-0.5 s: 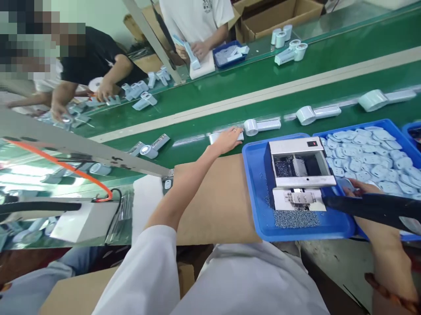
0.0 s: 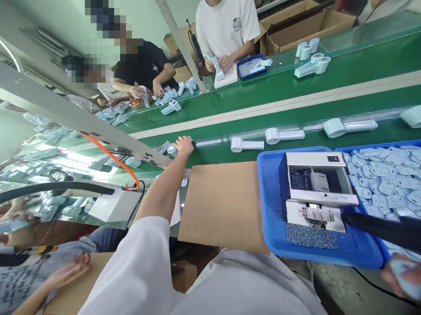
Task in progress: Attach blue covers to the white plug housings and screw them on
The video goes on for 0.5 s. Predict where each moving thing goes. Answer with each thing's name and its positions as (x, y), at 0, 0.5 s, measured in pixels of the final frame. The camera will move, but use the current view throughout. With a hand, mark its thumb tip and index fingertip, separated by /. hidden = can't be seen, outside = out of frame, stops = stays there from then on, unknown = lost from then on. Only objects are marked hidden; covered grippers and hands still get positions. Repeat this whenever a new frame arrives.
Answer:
white plug housing: (179, 147) (196, 133)
left hand: (198, 140)/(190, 134) (203, 135)/(199, 131)

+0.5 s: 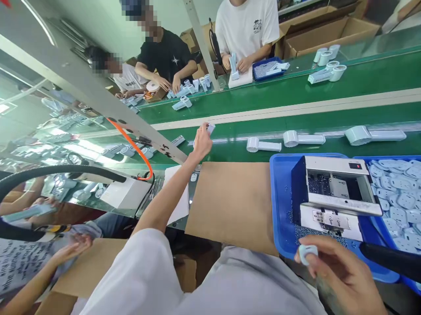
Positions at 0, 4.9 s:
white plug housing: (209, 129) (283, 227)
light blue cover: (308, 254) (295, 231)
left hand: (216, 132)/(211, 127) (302, 248)/(314, 233)

